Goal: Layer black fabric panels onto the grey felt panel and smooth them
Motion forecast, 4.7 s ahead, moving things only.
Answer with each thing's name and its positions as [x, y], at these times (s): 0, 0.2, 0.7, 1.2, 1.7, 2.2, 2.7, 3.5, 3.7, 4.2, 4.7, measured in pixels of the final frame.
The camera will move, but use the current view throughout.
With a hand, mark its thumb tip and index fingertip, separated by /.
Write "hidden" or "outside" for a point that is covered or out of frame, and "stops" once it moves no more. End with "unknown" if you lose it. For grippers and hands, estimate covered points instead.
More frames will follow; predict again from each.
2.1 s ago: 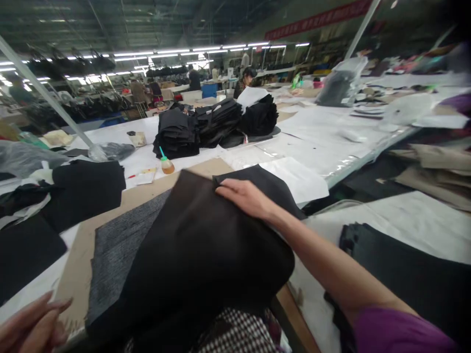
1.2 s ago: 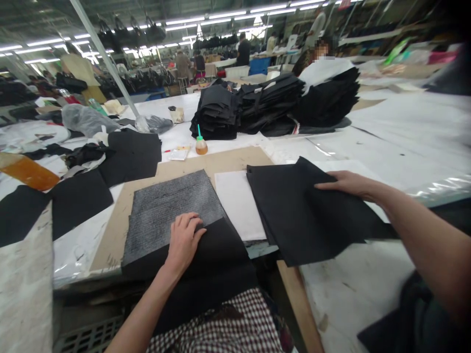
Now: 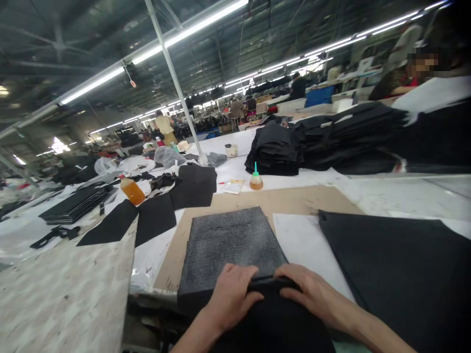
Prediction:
black fabric panel: [261, 314] [247, 306] [251, 317] [266, 309] [265, 311] [266, 313] [251, 316] [233, 315] [224, 317] [231, 320] [232, 320]
left hand: [260, 297]/[258, 274] [222, 295]/[222, 282] [213, 283]/[214, 266] [264, 284]/[265, 273] [262, 283]/[271, 281] [264, 288]/[272, 283] [242, 291]/[249, 284] [221, 298]/[230, 288] [202, 299]/[213, 291] [195, 303]/[207, 292] [172, 305]/[183, 297]
right hand: [283, 290]/[276, 284] [283, 288]/[277, 285] [281, 289]/[282, 295] [287, 284]/[280, 271] [288, 278]/[284, 281] [296, 287]/[289, 284] [278, 302]/[263, 279] [245, 305]/[235, 285] [244, 306]/[229, 286] [219, 308]/[209, 289] [208, 313]/[192, 290]

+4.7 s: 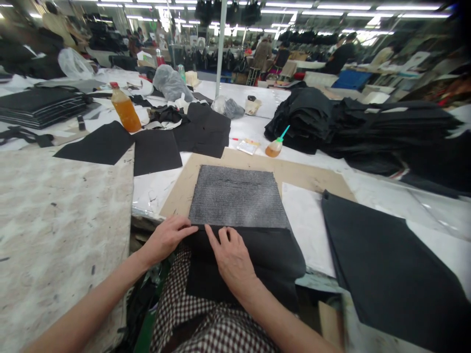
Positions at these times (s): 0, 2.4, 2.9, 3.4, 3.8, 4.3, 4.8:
black fabric panel: [247, 253] hidden [367, 278] [374, 274] [388, 275] [393, 273] [393, 273]
black fabric panel: hidden hidden hidden [257, 254] [246, 250] [246, 249] [248, 254]

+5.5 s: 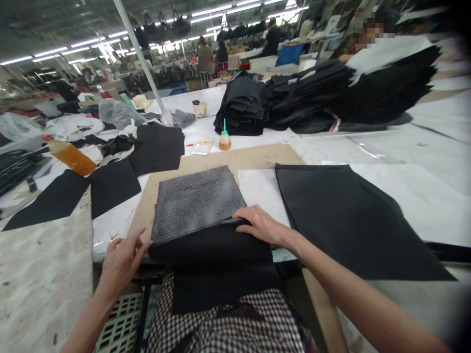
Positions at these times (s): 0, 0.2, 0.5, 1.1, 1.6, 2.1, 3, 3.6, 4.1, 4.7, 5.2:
black fabric panel: [212, 245] [217, 248] [223, 242] [224, 243] [223, 244] [217, 246] [206, 248] [204, 249] [208, 250] stops
left hand: [153, 243]/[150, 228] [188, 232]/[186, 217] [229, 225]/[231, 216] [225, 221]/[231, 217] [226, 224]/[234, 221] [214, 228]/[219, 222] [183, 241]/[193, 236] [171, 247]/[179, 238] [151, 254]/[163, 246] [144, 262]/[155, 250] [136, 265]/[147, 256]
right hand: [238, 227]/[233, 221] [239, 228]/[237, 226] [242, 229]/[237, 213] [244, 214]/[240, 216] [247, 219]/[244, 219] [237, 231]/[227, 220] [211, 240]/[200, 230] [187, 245]/[181, 237] [184, 249]/[172, 240] [169, 256]/[161, 246] [169, 256]/[162, 246]

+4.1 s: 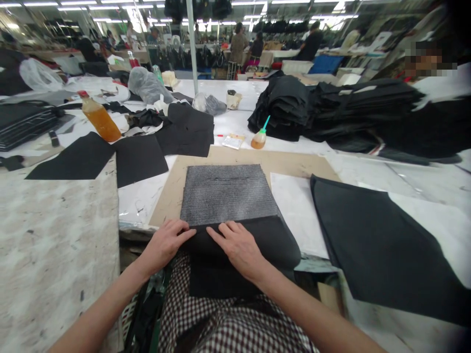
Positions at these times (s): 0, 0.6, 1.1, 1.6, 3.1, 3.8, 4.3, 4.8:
black fabric panel: [239, 245] [240, 245] [240, 242] [234, 243] [370, 242] [368, 248] [375, 247] [375, 247]
black fabric panel: hidden hidden hidden hidden [263, 243] [267, 244] [272, 247] [258, 244]
left hand: [185, 236]/[196, 231] [176, 242]/[187, 234] [171, 244]/[181, 237] [196, 239]/[193, 231] [240, 220]/[235, 213] [267, 221]/[267, 219] [272, 230]/[273, 231] [224, 232]/[224, 216]
right hand: [220, 240]/[209, 228] [204, 243]/[197, 231] [206, 243]/[199, 232] [271, 234]/[267, 223] [441, 194]/[423, 203] [381, 216]/[376, 206] [284, 231]/[283, 217] [284, 229]/[276, 217]

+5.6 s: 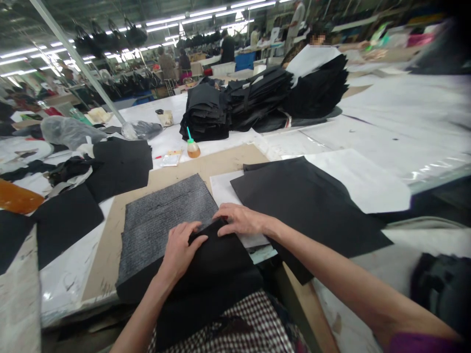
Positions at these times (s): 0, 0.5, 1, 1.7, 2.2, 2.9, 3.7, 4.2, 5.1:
black fabric panel: [200, 258] [202, 257] [202, 258] [191, 266] [181, 267] [179, 271] [185, 273] [190, 267] [171, 312]
left hand: [202, 236]/[202, 226] [200, 233]/[206, 229] [201, 238]/[209, 231] [171, 254]/[181, 247] [167, 260]/[175, 250] [140, 282]/[151, 265] [112, 301]/[127, 282] [113, 296]/[124, 284] [129, 309]/[135, 292]
right hand: [219, 234]/[214, 222] [219, 221]/[216, 224] [224, 224]/[222, 226] [212, 243]/[195, 235] [186, 256]/[177, 247] [161, 271]/[153, 262] [150, 280]/[135, 275] [152, 280]/[138, 273] [159, 299]/[163, 292]

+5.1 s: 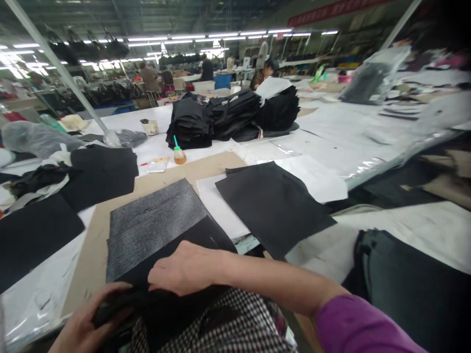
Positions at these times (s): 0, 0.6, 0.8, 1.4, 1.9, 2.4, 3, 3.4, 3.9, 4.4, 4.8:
black fabric panel: [166, 306] [273, 206] [276, 211] [275, 211] [280, 204] stops
black fabric panel: [202, 235] [202, 235] [192, 252] [192, 250] [193, 251] [194, 248] [183, 257] [183, 255] [191, 243] stops
left hand: [122, 308]/[126, 294] [153, 266]/[154, 254] [188, 234]/[187, 228] [189, 230]/[190, 229] [191, 231]/[193, 233] [187, 243]/[189, 242] [153, 262]/[146, 239] [133, 259]/[128, 243] [190, 230]/[189, 220] [188, 227]/[194, 224] [188, 229]/[195, 225]
right hand: [157, 284]/[160, 279] [290, 184]/[292, 188] [283, 187]/[292, 185] [276, 187]/[275, 175] [206, 218]/[200, 220] [213, 205]/[206, 207] [202, 231]/[195, 216] [202, 230]/[200, 230] [205, 222]/[200, 212] [205, 215]/[202, 218] [208, 219]/[204, 219]

